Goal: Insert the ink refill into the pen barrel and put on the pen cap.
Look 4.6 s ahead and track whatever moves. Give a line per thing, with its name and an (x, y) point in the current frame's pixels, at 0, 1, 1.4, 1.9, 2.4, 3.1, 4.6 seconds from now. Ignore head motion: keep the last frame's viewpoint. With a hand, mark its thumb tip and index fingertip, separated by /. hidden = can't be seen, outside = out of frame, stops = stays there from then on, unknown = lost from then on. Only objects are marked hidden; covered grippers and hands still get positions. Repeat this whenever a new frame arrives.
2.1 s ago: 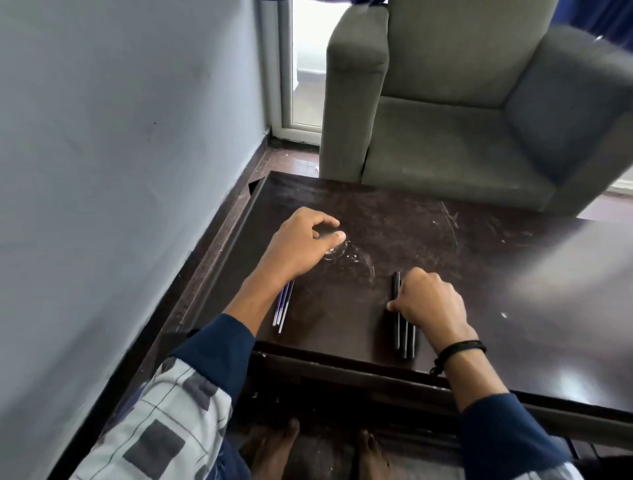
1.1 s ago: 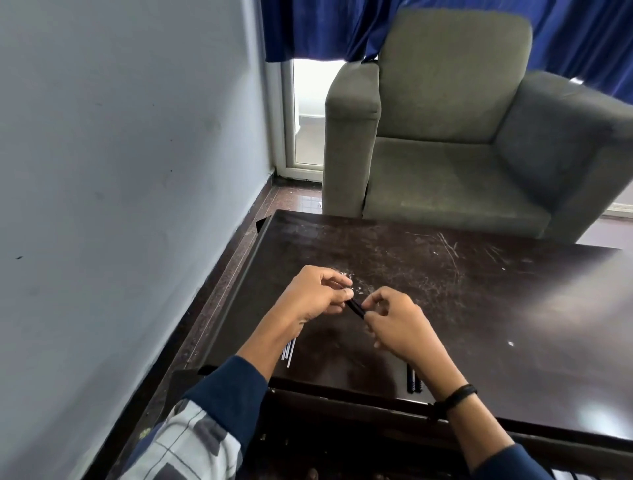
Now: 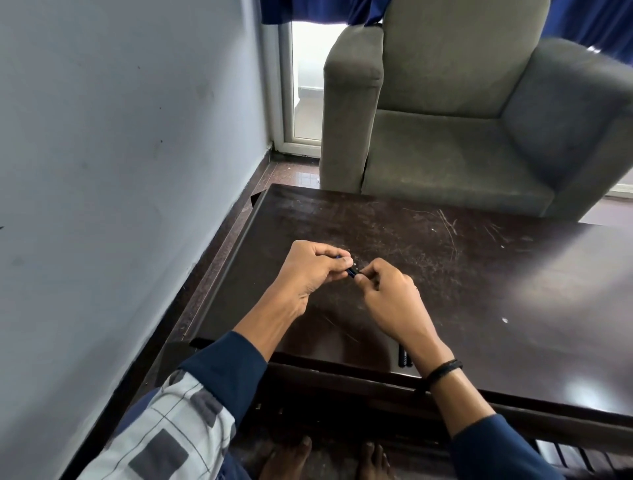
black pen barrel: (360, 276) (362, 289) (381, 300) (359, 276) (360, 266) stops
black pen cap: (351, 269) (314, 257) (318, 277) (323, 303) stops
black and blue pen tip section: hidden (354, 280) (388, 255) (398, 258) (384, 265) (374, 266) (367, 267)
left hand: (349, 266)/(349, 260) (312, 245)/(307, 241) (334, 293)/(325, 275) (370, 251)/(355, 271) (358, 269)/(360, 268) stops
right hand: (359, 275)/(361, 283) (360, 284)/(367, 297) (379, 263)/(378, 272) (388, 258)/(384, 261) (386, 255)/(380, 265) (375, 256)/(368, 266) (372, 260)/(369, 267)

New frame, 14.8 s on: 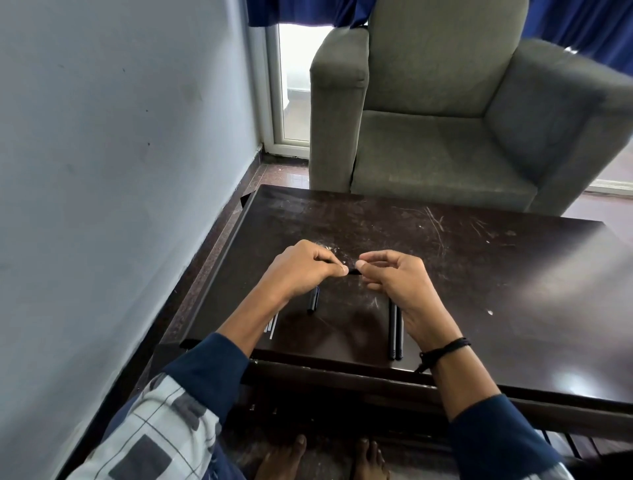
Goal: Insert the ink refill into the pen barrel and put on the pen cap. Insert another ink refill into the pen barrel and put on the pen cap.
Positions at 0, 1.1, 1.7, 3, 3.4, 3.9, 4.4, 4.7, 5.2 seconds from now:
black pen barrel: (348, 271) (346, 271) (345, 276) (319, 252) (331, 259) (334, 263) stops
black and blue pen tip section: (357, 271) (354, 271) (356, 275) (374, 272) (356, 316) stops
blue ink refill: hidden hidden hidden (334, 248) (347, 253) (351, 257) (360, 258) (366, 258) (405, 254)
left hand: (348, 269)/(350, 269) (347, 268)/(348, 270) (351, 279)/(348, 280) (318, 256)/(323, 255) (330, 259)/(337, 258) (336, 260)/(344, 260) (342, 265)/(349, 264) (342, 264)/(349, 264) (336, 261)/(344, 264)
right hand: (358, 262)/(360, 261) (358, 269)/(358, 270) (360, 276)/(361, 266) (382, 271)/(388, 261) (367, 304)/(360, 309) (357, 262)/(358, 265) (372, 253)/(373, 255) (362, 257)/(361, 257) (410, 242)/(406, 249)

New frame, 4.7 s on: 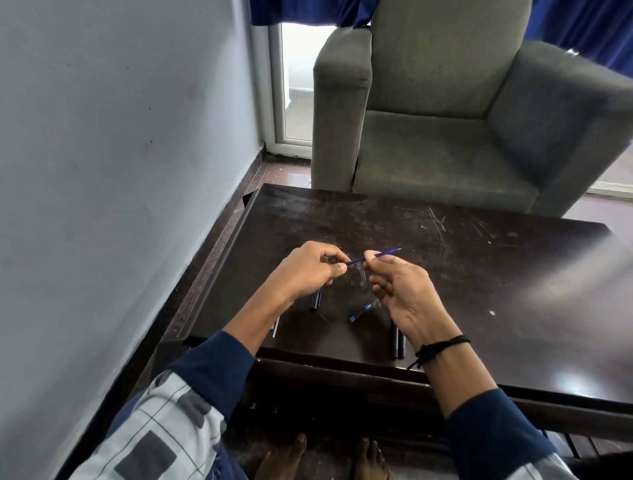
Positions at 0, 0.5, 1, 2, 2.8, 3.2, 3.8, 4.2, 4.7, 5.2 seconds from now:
black pen barrel: (341, 265) (339, 264) (322, 253) (289, 244) (291, 251) (299, 254) (316, 266) (304, 263) (319, 274) (312, 274)
blue ink refill: (370, 257) (409, 253) (426, 318) (400, 316) stops
thin ink refill: (276, 326) (276, 326) (276, 326) (276, 326) (282, 310) (329, 258) (339, 268) (317, 273) (324, 282) (322, 280)
left hand: (345, 263)/(352, 263) (339, 260)/(347, 263) (323, 261)/(327, 259) (286, 249)/(293, 242) (289, 256)/(295, 248) (300, 259)/(309, 249) (318, 276)/(327, 268) (307, 272)/(316, 270) (317, 280)/(324, 277) (313, 282)/(321, 277)
right hand: (365, 256)/(364, 257) (413, 242)/(409, 248) (429, 310)/(433, 308) (291, 330)/(268, 313) (304, 331)/(287, 333) (329, 267)/(324, 264) (332, 271)/(333, 266) (336, 274)/(334, 261) (334, 284)/(329, 269) (345, 279)/(339, 276)

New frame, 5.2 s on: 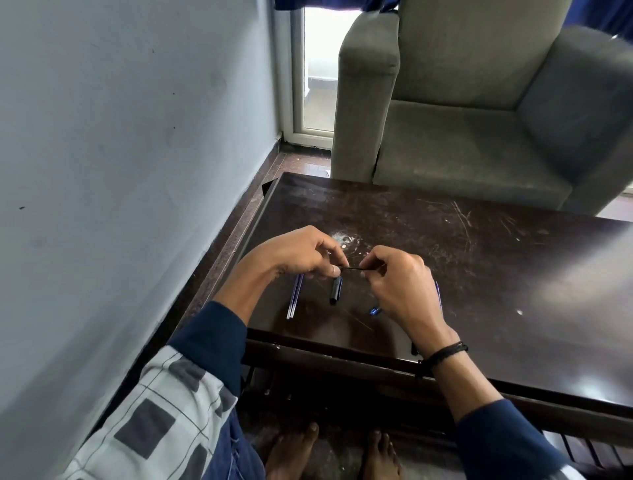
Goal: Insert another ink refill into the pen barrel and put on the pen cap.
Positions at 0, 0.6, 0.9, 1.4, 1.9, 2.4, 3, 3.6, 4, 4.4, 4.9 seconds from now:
black and blue pen tip section: (376, 311) (376, 311) (376, 311) (382, 270) (378, 273) (359, 273) (354, 274) stops
right hand: (368, 271)/(362, 268) (359, 273)/(363, 263) (394, 299)/(377, 293) (385, 274)/(382, 269) (382, 276)/(378, 270) (366, 276)/(361, 270) (358, 275)/(362, 272) (358, 275)/(355, 273) (360, 266)/(363, 272) (358, 275)/(364, 271) (360, 268)/(363, 274)

